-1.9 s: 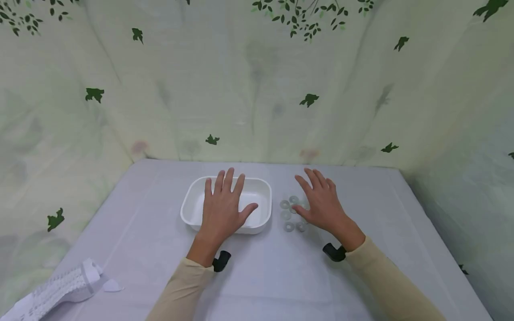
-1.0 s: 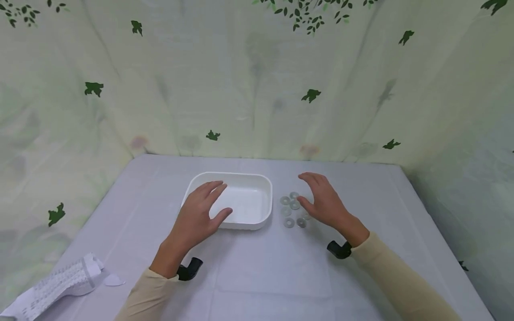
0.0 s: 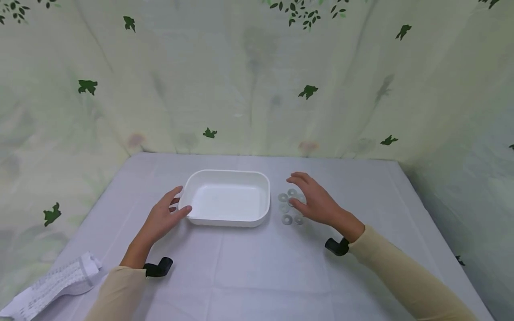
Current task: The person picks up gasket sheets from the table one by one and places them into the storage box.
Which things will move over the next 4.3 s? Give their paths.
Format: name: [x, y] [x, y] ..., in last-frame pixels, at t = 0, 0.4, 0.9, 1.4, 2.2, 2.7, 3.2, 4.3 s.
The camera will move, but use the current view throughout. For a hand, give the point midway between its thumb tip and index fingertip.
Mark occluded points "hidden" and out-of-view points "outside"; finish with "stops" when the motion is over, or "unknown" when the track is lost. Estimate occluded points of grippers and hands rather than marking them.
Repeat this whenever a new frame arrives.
right hand: [281, 191] [281, 191] [288, 189] [296, 189] [302, 191] [302, 202] [302, 205] [299, 200]

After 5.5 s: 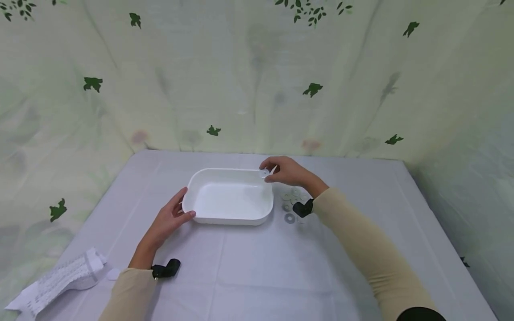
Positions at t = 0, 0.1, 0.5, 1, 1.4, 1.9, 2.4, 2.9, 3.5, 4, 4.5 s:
silver metal washer: [264, 174] [260, 174] [249, 178] [234, 183] [229, 187] [229, 189] [232, 201] stops
right hand: [254, 175] [251, 175] [241, 178] [226, 185] [221, 190] [220, 191] [224, 182] [258, 182] [289, 183] [298, 194] [297, 196]

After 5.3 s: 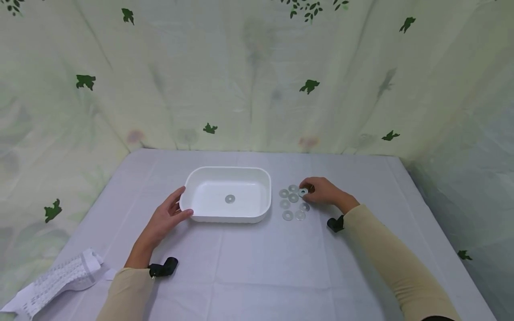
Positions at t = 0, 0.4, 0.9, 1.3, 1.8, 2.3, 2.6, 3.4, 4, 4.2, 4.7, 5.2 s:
silver metal washer: [304, 192] [302, 183] [280, 171] [262, 173] [241, 181] [239, 185] stops
right hand: [294, 193] [291, 184] [268, 175] [250, 175] [233, 183] [230, 187] [229, 182] [259, 172] [282, 172] [283, 175] [286, 185] [288, 189]

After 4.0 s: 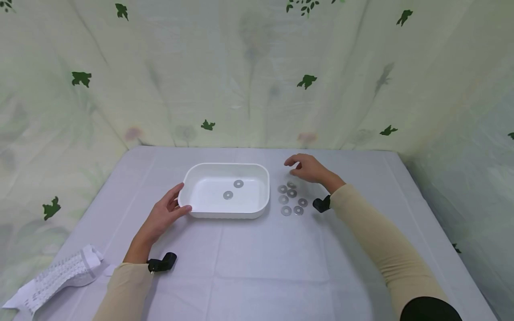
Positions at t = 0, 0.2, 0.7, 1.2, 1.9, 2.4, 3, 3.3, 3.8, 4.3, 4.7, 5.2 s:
silver metal washer: [292, 185] [292, 185] [292, 185] [293, 184] [294, 184] [293, 178] [277, 167] [271, 165] [256, 169] [243, 176] [240, 179] [243, 197]
right hand: [280, 169] [281, 171] [285, 181] [286, 185] [286, 184] [285, 180] [268, 169] [263, 166] [248, 171] [235, 177] stops

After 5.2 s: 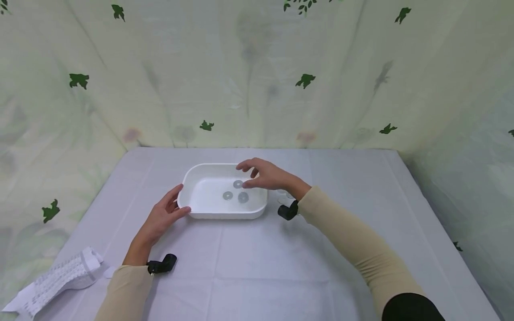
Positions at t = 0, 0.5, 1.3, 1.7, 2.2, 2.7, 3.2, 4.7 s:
silver metal washer: [302, 202] [302, 202] [302, 202] [304, 202] [305, 202] [305, 202] [304, 189] [251, 172]
right hand: [233, 178] [247, 175] [290, 192] [295, 203] [296, 203] [297, 203] [295, 191] [241, 173]

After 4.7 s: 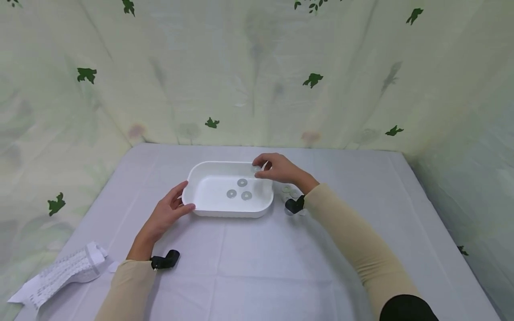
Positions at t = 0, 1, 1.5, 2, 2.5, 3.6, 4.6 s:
silver metal washer: [256, 170] [253, 183] stops
right hand: [247, 171] [251, 167] [271, 176] [289, 188] [288, 194] [288, 195] [286, 188]

